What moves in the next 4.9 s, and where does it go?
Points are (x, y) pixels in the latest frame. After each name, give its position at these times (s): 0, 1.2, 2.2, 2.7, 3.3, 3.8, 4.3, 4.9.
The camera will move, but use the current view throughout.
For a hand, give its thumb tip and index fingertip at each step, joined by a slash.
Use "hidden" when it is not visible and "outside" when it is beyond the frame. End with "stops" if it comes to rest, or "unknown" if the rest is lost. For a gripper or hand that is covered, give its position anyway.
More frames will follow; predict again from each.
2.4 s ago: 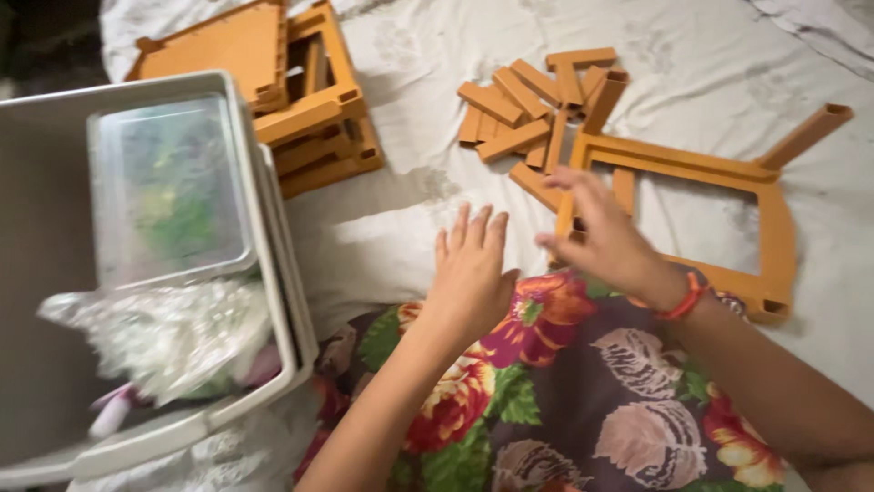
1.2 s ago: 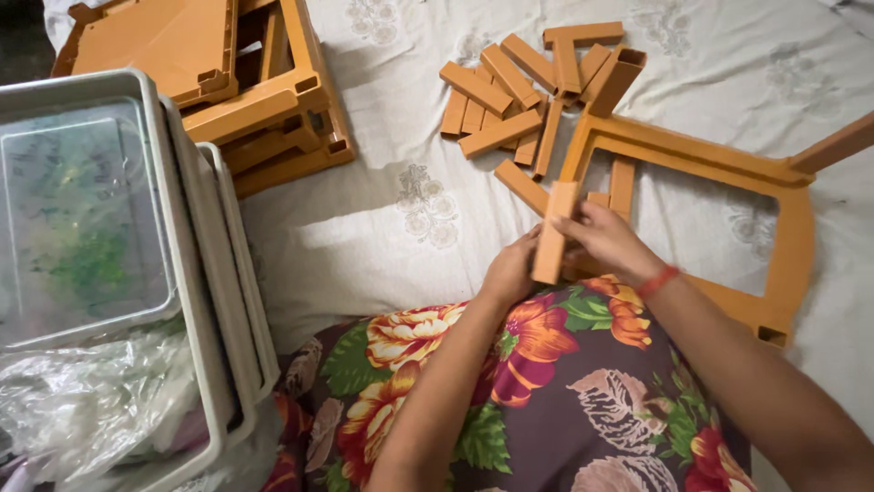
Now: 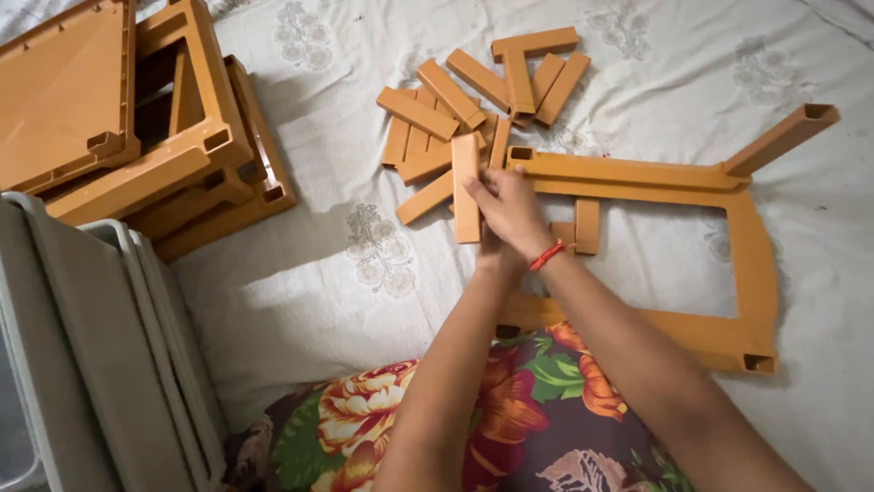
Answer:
orange plastic frame: (635, 260) (621, 254) (642, 249) (636, 249) (583, 255) (580, 255) (585, 265) (565, 247)
orange square tube: (467, 187) (419, 224) stops
orange square tube: (781, 141) (782, 142) (790, 136) (754, 141) (717, 146) (741, 41) (514, 103) (514, 103)
nested grey drawers filled with clear box and bags: (41, 355) (41, 355) (41, 355) (41, 355) (41, 355) (41, 355) (41, 355) (269, 372)
left hand: (528, 229)/(528, 189) (631, 216)/(628, 159) (637, 215)/(629, 156) (522, 160)/(493, 124) (614, 234)/(619, 168) (614, 234)/(619, 168) (610, 263)/(590, 201) (242, 359)/(130, 322)
right hand: (462, 178)/(462, 182) (731, 155)/(763, 156) (746, 162)/(773, 146) (714, 153)/(756, 129) (673, 162)/(687, 159) (715, 85)/(712, 81) (646, 209)/(680, 170) (431, 335)/(439, 282)

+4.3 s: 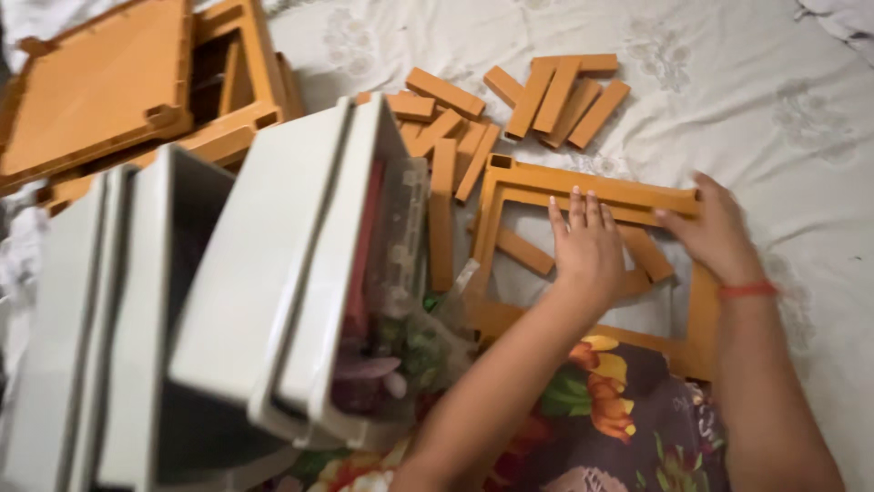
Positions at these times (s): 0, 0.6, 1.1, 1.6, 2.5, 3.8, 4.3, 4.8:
orange plastic frame: (594, 267) (576, 249) stops
nested grey drawers filled with clear box and bags: (321, 273) (334, 265) (351, 265) (316, 269) (722, 149) hidden hidden hidden
nested grey drawers with red-lid container: (116, 328) (116, 328) (116, 328) (116, 328) (116, 328) (142, 339) (77, 344) (46, 361)
left hand: (617, 265)/(603, 202) (254, 328)/(155, 286) (289, 336)/(254, 297) (168, 362)/(159, 370) (623, 231)/(596, 249) (64, 419)/outside outside outside
right hand: (660, 214)/(698, 177) (434, 321)/(446, 271) (360, 376)/(368, 355) (377, 327)/(376, 327) outside/(871, 182) (600, 282)/(603, 231) (107, 423)/(148, 402) (299, 381)/(306, 320)

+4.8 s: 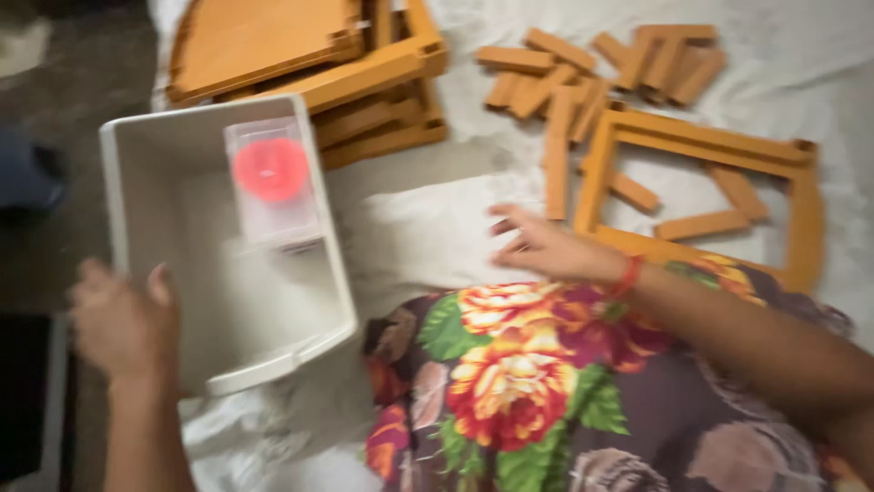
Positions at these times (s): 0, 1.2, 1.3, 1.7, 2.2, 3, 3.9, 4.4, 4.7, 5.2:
orange plastic frame: (699, 198) (648, 63) (625, 54) (596, 6) stops
orange square tube: (557, 153) (557, 153) (569, 154) (555, 118) (540, 70) stops
orange square tube: (702, 225) (702, 225) (702, 225) (684, 233) (647, 100) (654, 84) stops
orange square tube: (739, 193) (739, 193) (735, 187) (720, 164) (703, 81) (702, 91) stops
orange plastic frame: (362, 55) (362, 55) (362, 55) (362, 55) (362, 55) (362, 55) (362, 55) (362, 55) (362, 55) (338, 30)
small purple wrapper: hidden hidden (779, 174) (779, 174) (779, 174) (672, 142) hidden hidden hidden hidden
small green wrapper: hidden (538, 214) (536, 210) (547, 168) (547, 101) hidden hidden hidden hidden hidden
left hand: (166, 271)/(102, 278) (570, 263)/(577, 222) (580, 254)/(586, 212) (615, 202)/(596, 153) (597, 115)/(588, 88) (560, 190)/(563, 178) (503, 295)/(474, 291) (499, 341)/(465, 347) (462, 254)/(446, 208) (333, 136)/(333, 95)
right hand: (496, 257)/(489, 216) (643, 127)/(639, 82) (638, 100)/(641, 55) (683, 224)/(695, 160) (649, 97)/(670, 58) (673, 149)/(671, 137) outside (611, 310)/(590, 311) (556, 235)/(549, 202) (400, 17)/(413, 33)

